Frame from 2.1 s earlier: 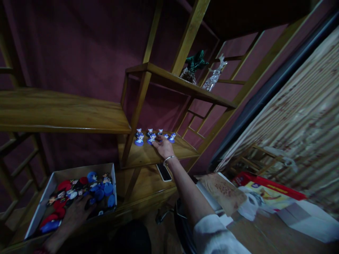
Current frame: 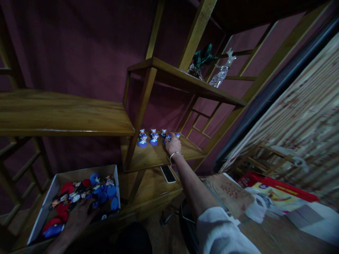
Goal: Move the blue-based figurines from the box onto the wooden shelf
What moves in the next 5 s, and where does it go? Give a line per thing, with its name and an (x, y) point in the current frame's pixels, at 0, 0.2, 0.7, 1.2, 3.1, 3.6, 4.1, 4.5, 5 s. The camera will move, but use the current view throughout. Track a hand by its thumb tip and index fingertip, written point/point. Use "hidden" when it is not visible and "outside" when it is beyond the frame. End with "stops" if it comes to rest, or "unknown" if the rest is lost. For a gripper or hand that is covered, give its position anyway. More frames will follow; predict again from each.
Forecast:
right hand: (167, 139)/(169, 133) (165, 138)/(167, 133) (163, 138)/(166, 132) (179, 139)/(184, 134) unknown

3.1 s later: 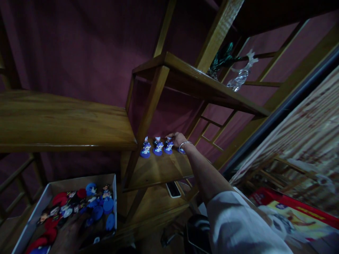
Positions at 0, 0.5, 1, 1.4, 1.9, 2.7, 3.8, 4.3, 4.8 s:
blue-based cartoon figurine: hidden hidden hidden hidden hidden hidden (85, 222) (85, 221) (91, 219)
left hand: (88, 226)/(91, 216) (87, 227)/(91, 217) (87, 226)/(89, 217) (87, 226)/(90, 218) (86, 227)/(89, 219) (86, 229)/(89, 220) (76, 231)/(85, 220) (69, 233)/(73, 231) (73, 235)/(76, 227)

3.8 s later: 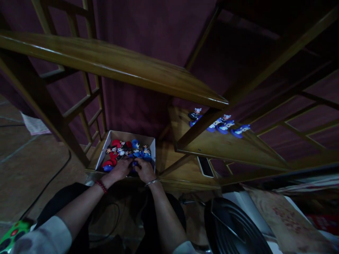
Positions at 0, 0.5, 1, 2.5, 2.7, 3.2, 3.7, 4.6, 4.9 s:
left hand: (130, 167)/(135, 163) (126, 166)/(128, 167) (128, 169)/(129, 165) (134, 163)/(132, 162) (133, 163)/(132, 162) (133, 163)/(132, 162) (134, 164)/(132, 165) (134, 167)/(131, 167) (131, 170)/(133, 168)

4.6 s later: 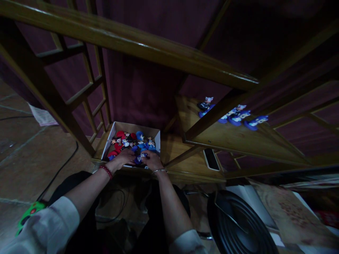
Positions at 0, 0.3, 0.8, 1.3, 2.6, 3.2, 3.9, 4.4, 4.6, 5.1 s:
left hand: (138, 158)/(136, 158) (136, 160)/(138, 159) (132, 159)/(135, 160) (133, 158)/(135, 159) (135, 158)/(137, 157) (133, 159)/(136, 158) (132, 158)/(136, 157) stops

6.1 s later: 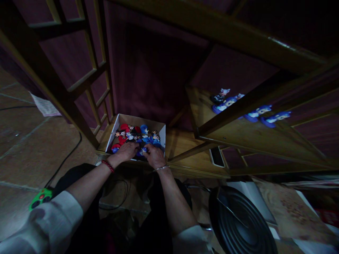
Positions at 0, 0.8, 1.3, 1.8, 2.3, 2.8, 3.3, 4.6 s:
blue-based cartoon figurine: (144, 150) (147, 150) (149, 150) (148, 147) (146, 143) (146, 143) (147, 143) (146, 148)
left hand: (136, 150)/(139, 150) (137, 151)/(138, 152) (141, 150)/(142, 149) (143, 148)/(143, 145) (140, 144)/(142, 139) (141, 143)/(143, 138) (141, 143)/(143, 139) (143, 150)/(142, 146)

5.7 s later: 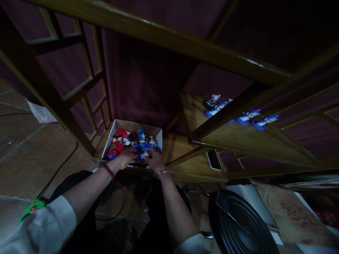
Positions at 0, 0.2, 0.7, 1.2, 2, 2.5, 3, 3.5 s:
blue-based cartoon figurine: (145, 155) (145, 155) (144, 155) (141, 155) (140, 155) stops
left hand: (140, 157)/(140, 153) (141, 157)/(141, 154) (135, 157)/(141, 155) (133, 158)/(138, 157) (133, 159)/(137, 158) (133, 158)/(136, 158) (132, 158)/(135, 159) (129, 158)/(135, 158)
right hand: (145, 157)/(145, 152) (145, 157)/(144, 153) (143, 158)/(143, 153) (141, 158)/(139, 153) (141, 158)/(138, 153) (141, 159)/(138, 153) (139, 159)/(137, 154) (137, 159)/(137, 154)

